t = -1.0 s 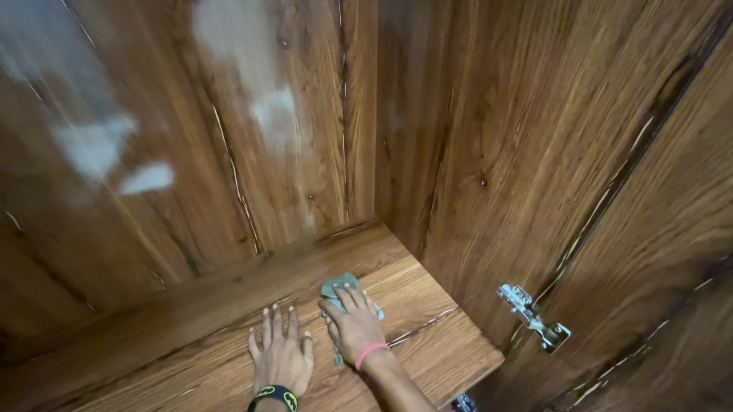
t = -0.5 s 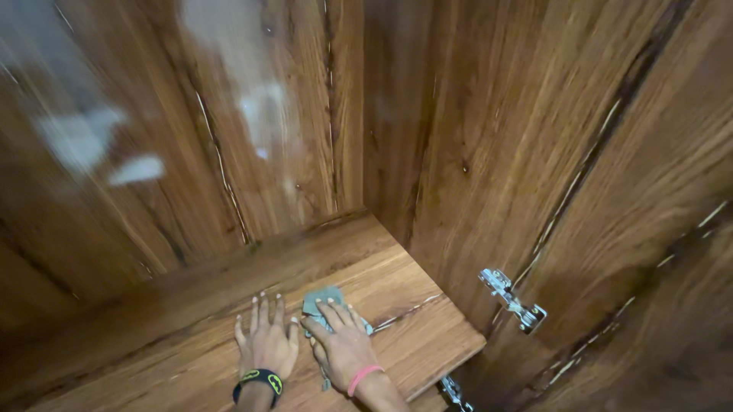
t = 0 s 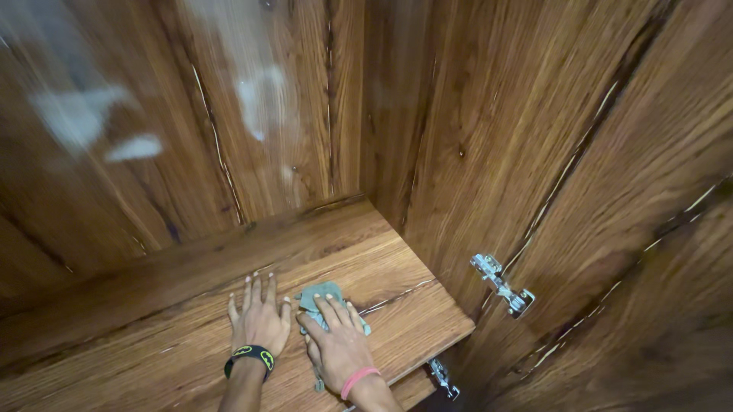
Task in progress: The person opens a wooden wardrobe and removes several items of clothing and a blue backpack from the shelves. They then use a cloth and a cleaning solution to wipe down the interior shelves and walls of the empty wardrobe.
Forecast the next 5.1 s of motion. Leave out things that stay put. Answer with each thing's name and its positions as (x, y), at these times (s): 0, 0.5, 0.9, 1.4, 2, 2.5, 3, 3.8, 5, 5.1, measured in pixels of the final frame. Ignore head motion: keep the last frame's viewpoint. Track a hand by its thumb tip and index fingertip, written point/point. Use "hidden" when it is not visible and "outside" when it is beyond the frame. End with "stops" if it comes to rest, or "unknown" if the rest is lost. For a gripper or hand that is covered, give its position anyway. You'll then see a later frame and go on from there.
grey-green cleaning cloth: (326, 307) (319, 286) (322, 292) (336, 323) (337, 325) (334, 318) (333, 325) (312, 338) (274, 332) (274, 337)
left hand: (287, 302)/(269, 275) (286, 302)/(266, 275) (287, 302)/(268, 277) (280, 300)/(260, 296) (272, 312)/(257, 296) (275, 319)/(250, 297) (274, 319)/(249, 299) (265, 318)/(250, 293) (256, 319)/(248, 294) (255, 319)/(249, 293)
right hand: (311, 340)/(302, 316) (302, 315)/(294, 293) (305, 320)/(298, 295) (317, 357)/(311, 330) (317, 361)/(310, 333) (316, 348)/(308, 324) (312, 358)/(312, 319) (292, 366)/(295, 332) (258, 364)/(258, 331) (261, 371)/(260, 337)

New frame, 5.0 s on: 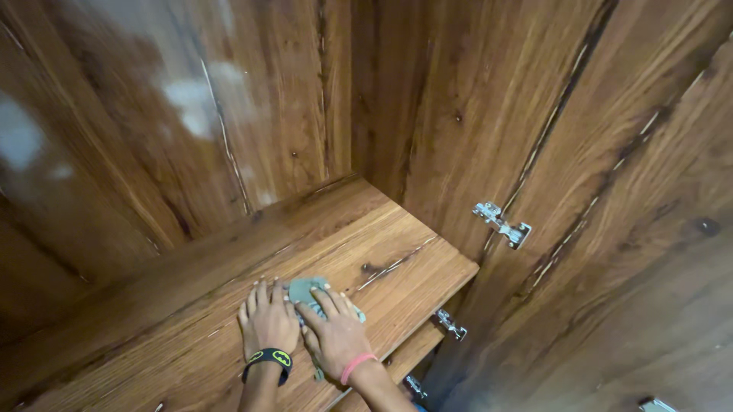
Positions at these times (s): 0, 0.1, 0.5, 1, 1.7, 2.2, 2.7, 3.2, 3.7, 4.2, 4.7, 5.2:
grey-green cleaning cloth: (315, 302) (316, 306) (337, 286) (338, 278) (308, 289) (346, 255) (298, 272) (370, 231) (393, 215) (303, 259) (362, 229) (373, 224)
right hand: (306, 332)/(299, 303) (310, 336)/(303, 308) (328, 310)/(323, 284) (330, 305)/(325, 278) (303, 314)/(295, 290) (337, 275)/(334, 253) (295, 296)/(286, 277) (362, 247)/(356, 233) (385, 230)/(386, 208) (303, 281)/(293, 261) (355, 242)/(351, 228) (364, 242)/(363, 224)

